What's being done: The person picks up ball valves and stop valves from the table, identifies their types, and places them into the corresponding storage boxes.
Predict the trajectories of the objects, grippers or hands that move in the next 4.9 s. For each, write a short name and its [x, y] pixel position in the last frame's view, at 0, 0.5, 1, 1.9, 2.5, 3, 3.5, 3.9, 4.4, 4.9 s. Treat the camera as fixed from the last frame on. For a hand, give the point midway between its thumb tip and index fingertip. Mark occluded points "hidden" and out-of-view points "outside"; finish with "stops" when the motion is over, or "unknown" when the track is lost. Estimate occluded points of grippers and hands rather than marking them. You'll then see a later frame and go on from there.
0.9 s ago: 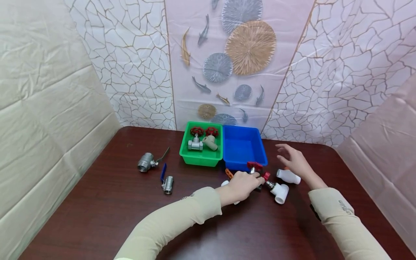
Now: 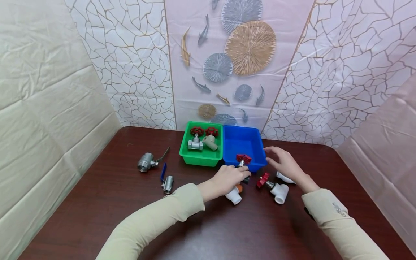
black stop valve with red handwheel: [243, 166] [229, 159] [220, 146] [210, 140] [202, 137] [198, 138] [199, 143] [201, 144] [201, 149] [201, 151]
left hand: [251, 176] [236, 169] [226, 157] [213, 145] [209, 139] [207, 142] [203, 147] [202, 150] [202, 153] [200, 154]
right hand: [268, 154] [261, 155] [253, 156] [237, 158] [230, 158] [225, 157] stops

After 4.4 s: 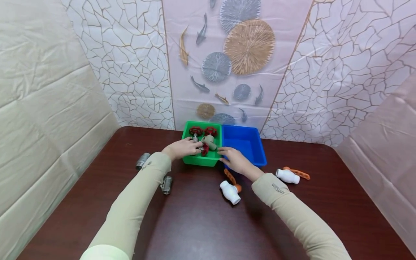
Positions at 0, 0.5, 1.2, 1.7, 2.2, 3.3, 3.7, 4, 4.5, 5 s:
left hand: [201, 153] [199, 154] [192, 152] [192, 153] [196, 152] [198, 143] [196, 137] [193, 135] [184, 137] [182, 142]
right hand: [222, 156] [222, 156] [222, 156] [222, 156] [222, 156] [221, 156] [221, 156] [221, 156] [226, 156] [235, 159]

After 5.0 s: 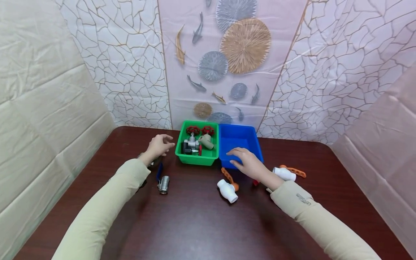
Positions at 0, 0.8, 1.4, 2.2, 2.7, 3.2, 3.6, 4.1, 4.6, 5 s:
white stop valve with red handwheel: [257, 183] [257, 183] [257, 183] [257, 183] [269, 184] [268, 183] [268, 183] [266, 184] [260, 181] [249, 175]
right hand: [232, 158] [256, 164] [271, 173] [272, 184] [271, 183] [267, 184] [266, 181] [264, 181] [259, 182] [247, 176]

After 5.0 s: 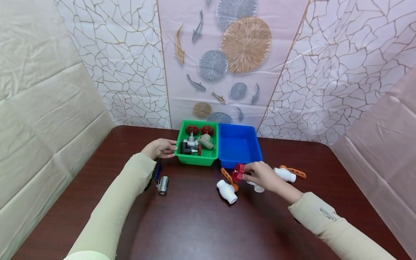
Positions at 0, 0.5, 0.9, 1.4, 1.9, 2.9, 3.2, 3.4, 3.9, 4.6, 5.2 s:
white stop valve with red handwheel: [250, 178] [232, 167] [219, 157] [205, 147] [203, 147] stops
right hand: [246, 177] [231, 169] [219, 158] [207, 149] [205, 147] [200, 148] [199, 149] [200, 149] stops

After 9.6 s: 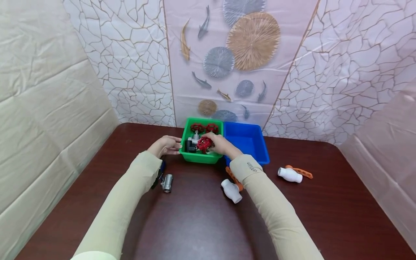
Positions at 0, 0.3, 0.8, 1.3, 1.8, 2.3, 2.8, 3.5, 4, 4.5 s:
left hand: [187, 143] [186, 144] [186, 144] [185, 145] [185, 147] [182, 148] [175, 149] [161, 150] [152, 149] [150, 150]
right hand: [210, 142] [209, 142] [211, 142] [215, 142] [219, 142] [228, 141] [243, 147] [269, 146] [276, 151] [275, 154]

